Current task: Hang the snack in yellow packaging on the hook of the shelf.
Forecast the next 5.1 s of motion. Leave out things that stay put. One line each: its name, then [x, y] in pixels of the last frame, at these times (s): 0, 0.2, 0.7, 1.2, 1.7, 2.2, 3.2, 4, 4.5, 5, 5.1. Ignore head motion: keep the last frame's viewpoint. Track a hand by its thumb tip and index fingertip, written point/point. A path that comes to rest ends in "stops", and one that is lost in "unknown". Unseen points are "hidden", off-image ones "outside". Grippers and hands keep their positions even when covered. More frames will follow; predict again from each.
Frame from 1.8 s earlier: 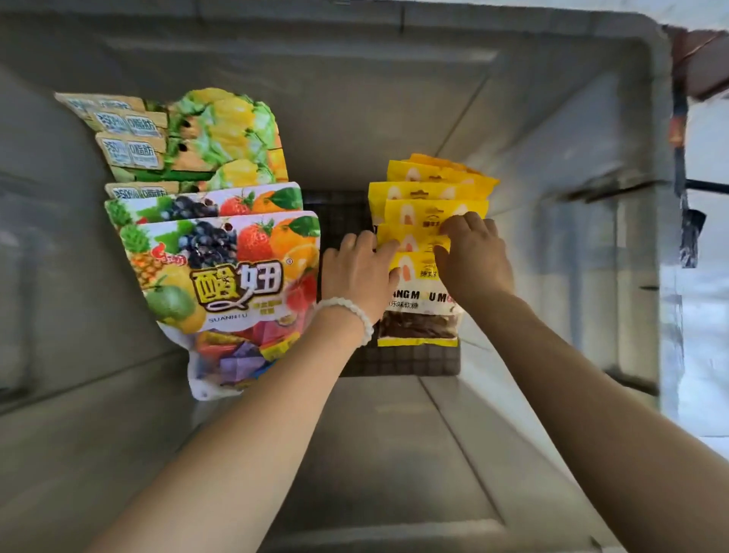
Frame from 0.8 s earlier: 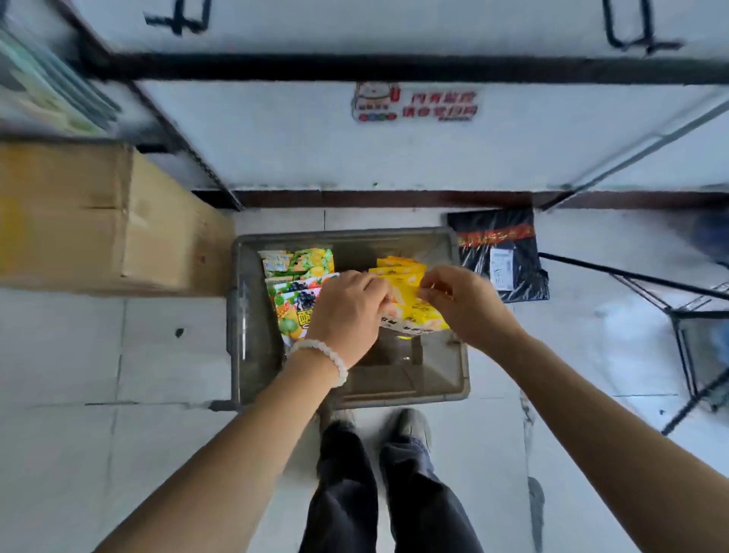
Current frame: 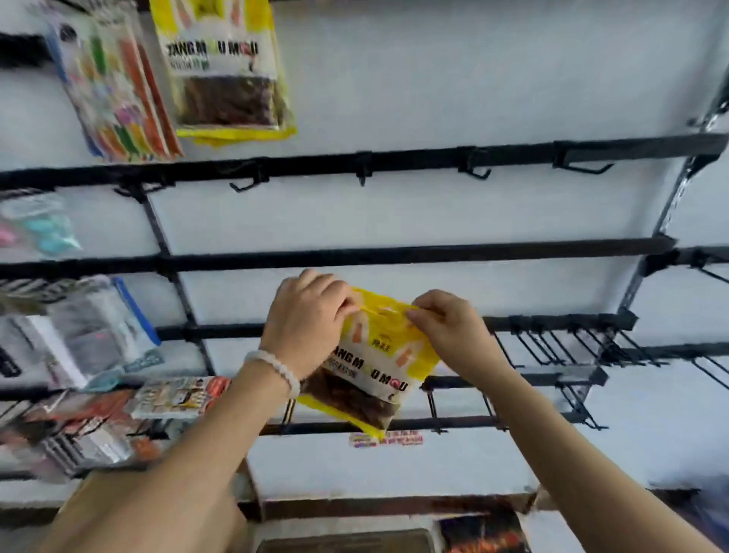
yellow cola gummy bag: [362, 368] [409, 308] [366, 187] [331, 74] [343, 95] [334, 77] [358, 56] [341, 45] stops
yellow cola gummy bag: [393, 311] [429, 243] [422, 158] [391, 50] [388, 58] outside hidden hidden hidden hidden hidden
left hand: [357, 301]/[351, 305] [380, 244]/[372, 247] [340, 76]/[329, 80] outside outside outside outside [306, 184]/[300, 183] [358, 423]/[345, 419] outside outside
right hand: [405, 309]/[408, 317] [437, 217]/[439, 224] [408, 31]/[403, 41] outside outside outside outside [367, 182]/[374, 182] [414, 411]/[418, 406] outside outside

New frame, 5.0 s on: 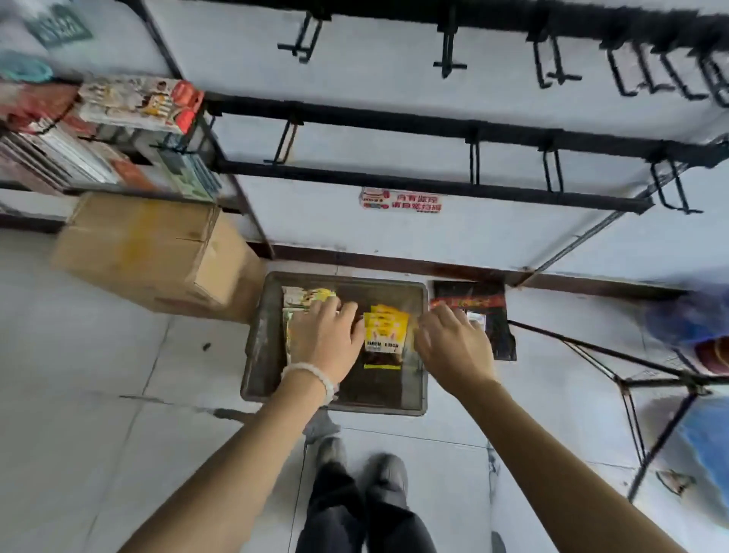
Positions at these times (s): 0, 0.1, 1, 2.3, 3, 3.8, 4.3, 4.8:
yellow cola gummy bag: [384, 342] [384, 342] [384, 342] [400, 340] [303, 218] outside hidden hidden
yellow cola gummy bag: hidden hidden [376, 324] [406, 325] [331, 149] hidden hidden hidden
left hand: [361, 317]/[351, 307] [358, 334]/[350, 330] [370, 331]/[365, 326] [387, 328]/[380, 333] [269, 142]/[261, 153] unknown
right hand: [419, 330]/[424, 332] [408, 345]/[413, 346] [387, 322]/[390, 317] [419, 323]/[416, 323] [343, 142]/[345, 157] unknown

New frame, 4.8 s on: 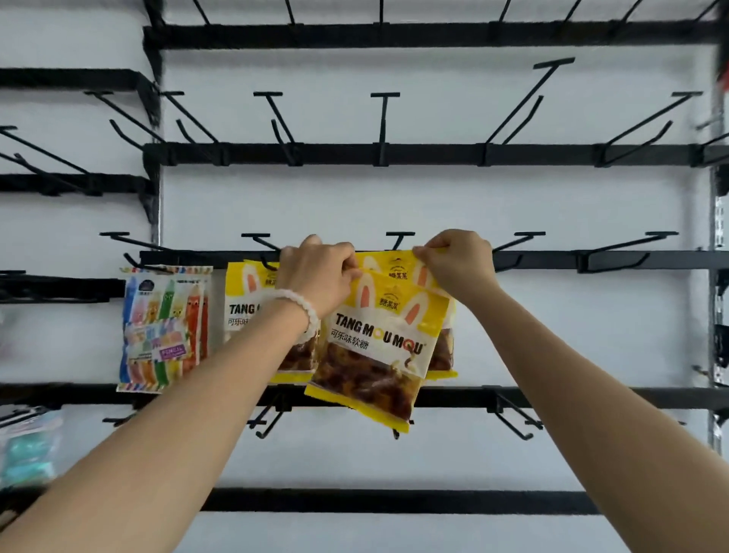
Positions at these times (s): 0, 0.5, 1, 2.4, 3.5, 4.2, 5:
yellow cola gummy bag: [374, 348] [381, 348] [386, 343] [391, 326] stops
yellow cola gummy bag: [421, 308] [427, 315] [398, 275] hidden hidden hidden hidden
left hand: [359, 259]/[356, 263] [362, 267]/[359, 270] [364, 274]/[356, 277] [358, 267]/[354, 252] outside outside outside
right hand: [416, 241]/[422, 251] [413, 253]/[418, 259] [413, 283]/[417, 280] [412, 275]/[421, 271] outside outside outside

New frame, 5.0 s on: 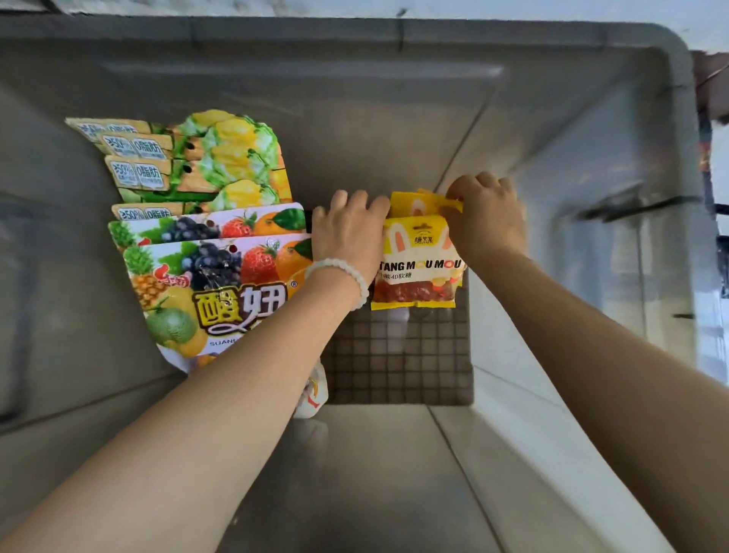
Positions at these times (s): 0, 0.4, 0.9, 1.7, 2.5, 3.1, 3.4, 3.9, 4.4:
yellow gummy bear bag: [416, 262] [424, 277] hidden hidden hidden hidden hidden hidden hidden
yellow gummy bear bag: [421, 205] [433, 248] hidden hidden hidden hidden hidden hidden hidden
left hand: [380, 220]/[376, 208] [373, 268]/[381, 268] unknown
right hand: [457, 203]/[451, 195] [466, 240]/[459, 235] unknown

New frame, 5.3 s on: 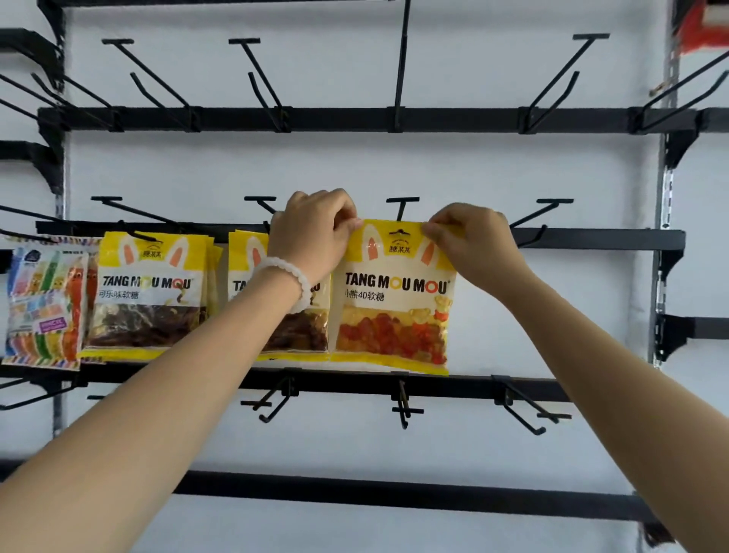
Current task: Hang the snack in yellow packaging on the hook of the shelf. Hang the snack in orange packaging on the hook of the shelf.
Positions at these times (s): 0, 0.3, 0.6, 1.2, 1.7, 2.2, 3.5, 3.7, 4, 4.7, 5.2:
left hand: [362, 214]/[352, 218] [363, 209]/[353, 215] [365, 226]/[354, 232] [358, 247]/[346, 246] [287, 509]/[289, 505] outside outside outside outside outside outside
right hand: [425, 221]/[426, 230] [426, 208]/[428, 217] [424, 231]/[423, 239] [419, 253]/[427, 250] [352, 522]/[358, 513] outside outside outside outside outside outside

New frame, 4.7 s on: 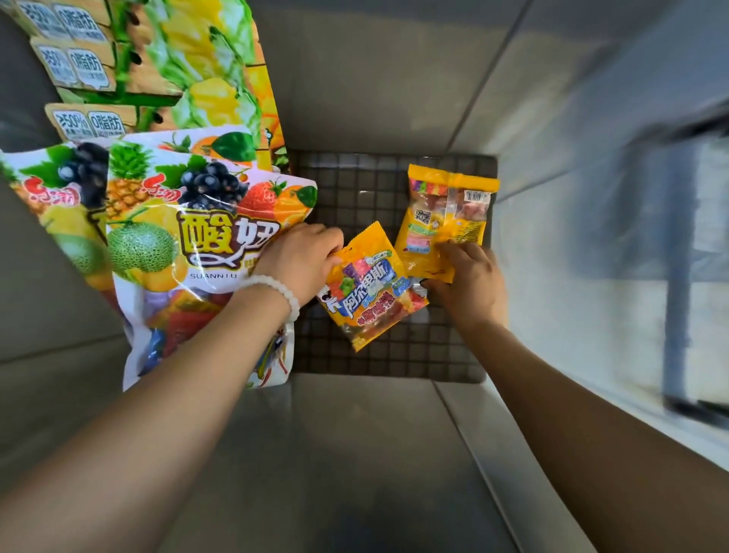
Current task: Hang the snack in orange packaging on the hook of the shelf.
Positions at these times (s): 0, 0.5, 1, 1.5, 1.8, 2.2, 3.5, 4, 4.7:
orange candy bag: [444, 222] [447, 212] [630, 70] hidden hidden hidden hidden hidden hidden
left hand: [341, 252]/[332, 249] [357, 257]/[346, 254] unknown
right hand: [429, 281]/[441, 242] [434, 255]/[436, 253] unknown

